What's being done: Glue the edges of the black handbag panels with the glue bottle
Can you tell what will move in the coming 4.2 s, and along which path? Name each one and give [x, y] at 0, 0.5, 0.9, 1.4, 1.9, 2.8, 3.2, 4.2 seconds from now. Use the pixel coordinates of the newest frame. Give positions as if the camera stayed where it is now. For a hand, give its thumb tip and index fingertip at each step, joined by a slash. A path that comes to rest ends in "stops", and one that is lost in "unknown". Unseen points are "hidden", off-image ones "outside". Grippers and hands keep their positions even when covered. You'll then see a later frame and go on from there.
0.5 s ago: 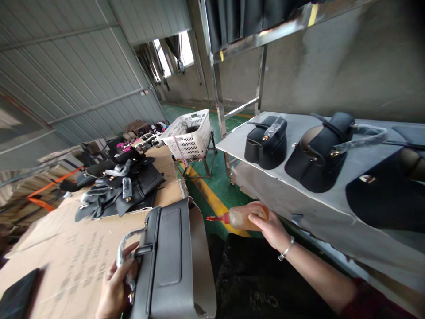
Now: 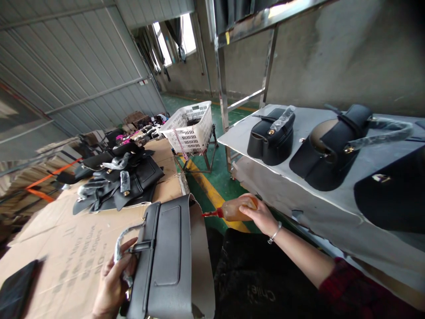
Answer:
glue bottle with red nozzle: [236, 209] [239, 223] [240, 223] [241, 237] [247, 246] [250, 275] [255, 269] [252, 283]
right hand: [238, 207]/[241, 202] [242, 217]/[242, 213] [246, 217]/[244, 213] [246, 228]/[244, 227] [252, 239]/[250, 235] [256, 265]/[251, 259] [261, 260]/[255, 251] [257, 277]/[254, 266]

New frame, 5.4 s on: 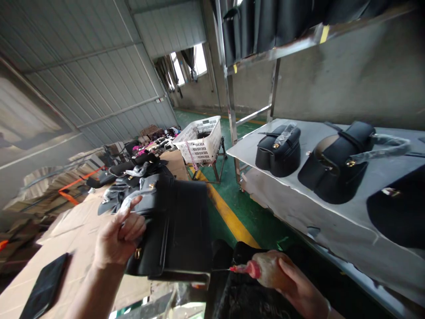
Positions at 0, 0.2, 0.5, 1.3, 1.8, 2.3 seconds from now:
black handbag shell with flap and handle: [171, 226] [169, 203] [154, 215] [157, 231] [159, 229] [162, 226]
glue bottle with red nozzle: hidden hidden hidden [238, 219] [241, 233] [242, 227]
left hand: [129, 211]/[138, 202] [129, 224]/[132, 222] [135, 250]/[134, 238] [137, 255]/[136, 243] [137, 254]/[134, 242] [141, 248]/[138, 238]

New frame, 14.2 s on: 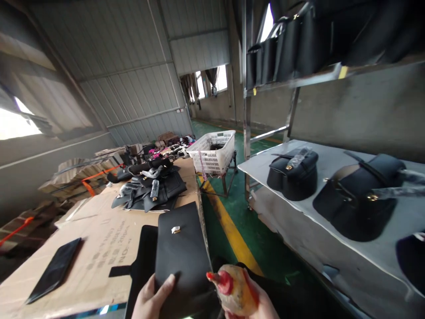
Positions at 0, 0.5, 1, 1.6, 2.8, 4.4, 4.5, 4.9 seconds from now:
black handbag shell with flap and handle: [178, 259] [177, 251] [177, 253] [178, 254] [180, 252] [177, 249] [180, 245] [170, 205]
glue bottle with red nozzle: [236, 289] [253, 250] [239, 236] [239, 249] hidden [254, 274] [259, 275] [264, 265]
left hand: [168, 267]/[167, 267] [161, 255]/[163, 261] [160, 255]/[161, 266] [161, 254]/[161, 266] [162, 255]/[163, 266] [172, 231]/[176, 232] [178, 220]/[179, 217] [158, 219]/[158, 213]
right hand: [241, 267]/[225, 276] [260, 242]/[257, 242] [243, 230]/[245, 231] [242, 240]/[244, 241] unknown

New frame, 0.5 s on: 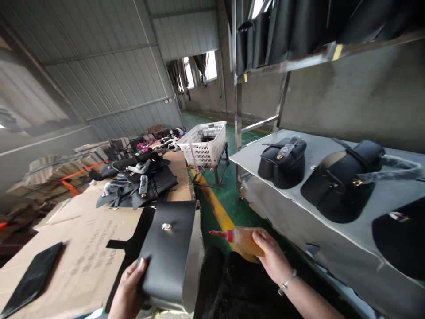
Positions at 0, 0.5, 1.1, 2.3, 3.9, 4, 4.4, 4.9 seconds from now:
black handbag shell with flap and handle: [167, 251] [168, 253] [169, 253] [171, 251] [168, 248] [170, 244] [157, 203] [165, 238]
glue bottle with red nozzle: [246, 240] [232, 228] [231, 241] hidden [247, 264] [252, 265] [256, 254] [244, 242]
left hand: [150, 257]/[153, 262] [148, 258]/[151, 268] [150, 257]/[150, 268] [151, 257]/[153, 267] [161, 231]/[166, 231] [167, 219]/[168, 214] [143, 221]/[144, 213] [153, 265]/[154, 262]
right hand: [252, 232]/[249, 232] [235, 221]/[237, 223] [234, 231]/[236, 232] unknown

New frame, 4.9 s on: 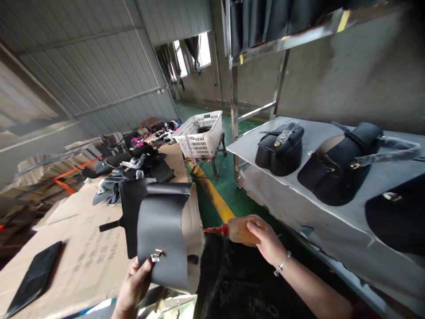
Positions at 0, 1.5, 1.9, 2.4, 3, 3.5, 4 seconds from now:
black handbag shell with flap and handle: [163, 232] [167, 233] [168, 233] [168, 232] [169, 230] stops
glue bottle with red nozzle: [242, 230] [235, 252] [235, 257] [237, 257] [244, 263] [242, 249] [240, 260]
right hand: [249, 223]/[249, 224] [239, 238]/[235, 241] [239, 243]/[237, 245] [243, 246]/[242, 247] [248, 259]/[249, 247] [245, 244]/[247, 242] [244, 251]/[244, 251]

